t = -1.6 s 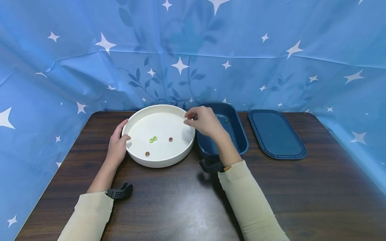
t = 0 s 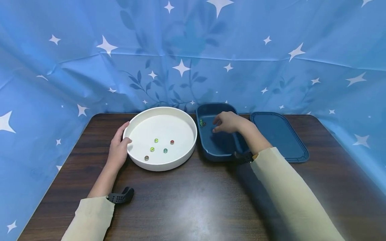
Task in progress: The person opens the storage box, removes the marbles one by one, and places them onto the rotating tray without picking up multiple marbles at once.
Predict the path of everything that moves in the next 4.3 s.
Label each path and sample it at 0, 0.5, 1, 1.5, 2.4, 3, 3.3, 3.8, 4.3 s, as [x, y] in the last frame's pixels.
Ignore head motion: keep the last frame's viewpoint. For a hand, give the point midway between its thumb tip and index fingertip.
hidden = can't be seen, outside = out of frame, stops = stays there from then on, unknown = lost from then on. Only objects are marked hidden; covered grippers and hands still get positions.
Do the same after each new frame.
brownish glass marble: [204, 123] [204, 123] [204, 123] [203, 123] [202, 116] [190, 126] [184, 129] [170, 140] [169, 144]
right hand: [216, 128] [208, 119] [207, 120] [205, 124] [205, 117] [193, 126] [187, 129] [173, 141] [171, 145]

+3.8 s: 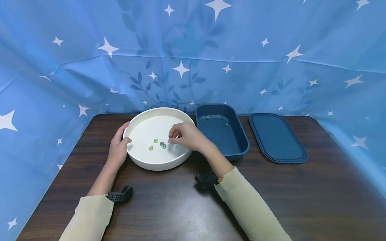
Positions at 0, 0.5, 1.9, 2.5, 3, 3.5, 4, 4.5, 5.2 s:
right hand: [172, 140] [170, 145] [181, 132] [196, 125] [204, 118] [209, 118] [206, 121] [206, 122] [204, 124]

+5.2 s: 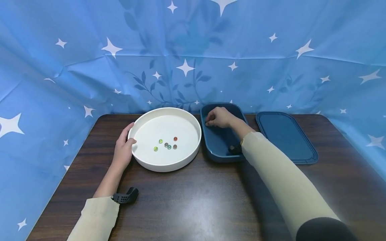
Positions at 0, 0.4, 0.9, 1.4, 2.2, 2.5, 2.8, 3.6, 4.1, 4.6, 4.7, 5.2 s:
blue-green glass marble: [206, 123] [208, 117] [193, 117] [185, 124] [178, 140] [178, 142] stops
right hand: [209, 124] [212, 115] [195, 120] [187, 126] [181, 142] stops

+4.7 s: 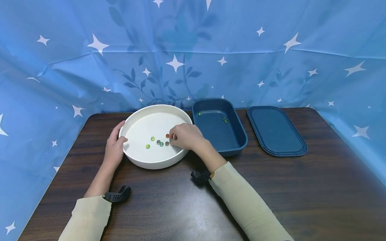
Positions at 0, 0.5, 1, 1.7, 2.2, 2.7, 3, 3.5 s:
right hand: [173, 142] [171, 140] [173, 136] [177, 132] [185, 125] [194, 121] [198, 121] [199, 124]

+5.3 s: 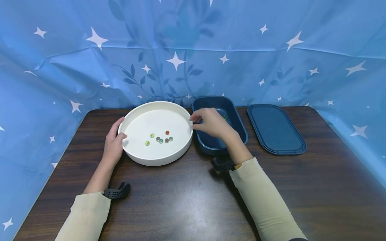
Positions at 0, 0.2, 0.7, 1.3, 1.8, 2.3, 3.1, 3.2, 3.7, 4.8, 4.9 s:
right hand: [194, 124] [193, 124] [192, 124] [191, 123] [201, 118] [208, 118] [215, 148] [212, 148] [207, 143] [216, 121] [217, 119]

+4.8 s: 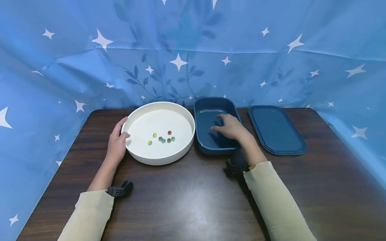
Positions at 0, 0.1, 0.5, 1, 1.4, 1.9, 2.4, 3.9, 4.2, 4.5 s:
green glass marble: hidden hidden hidden hidden [214, 124] [210, 126] [197, 119] [172, 132] stops
right hand: [217, 121] [218, 119] [220, 119] [215, 125] [217, 124] [213, 126] [200, 119] [175, 134] [175, 134] [173, 128]

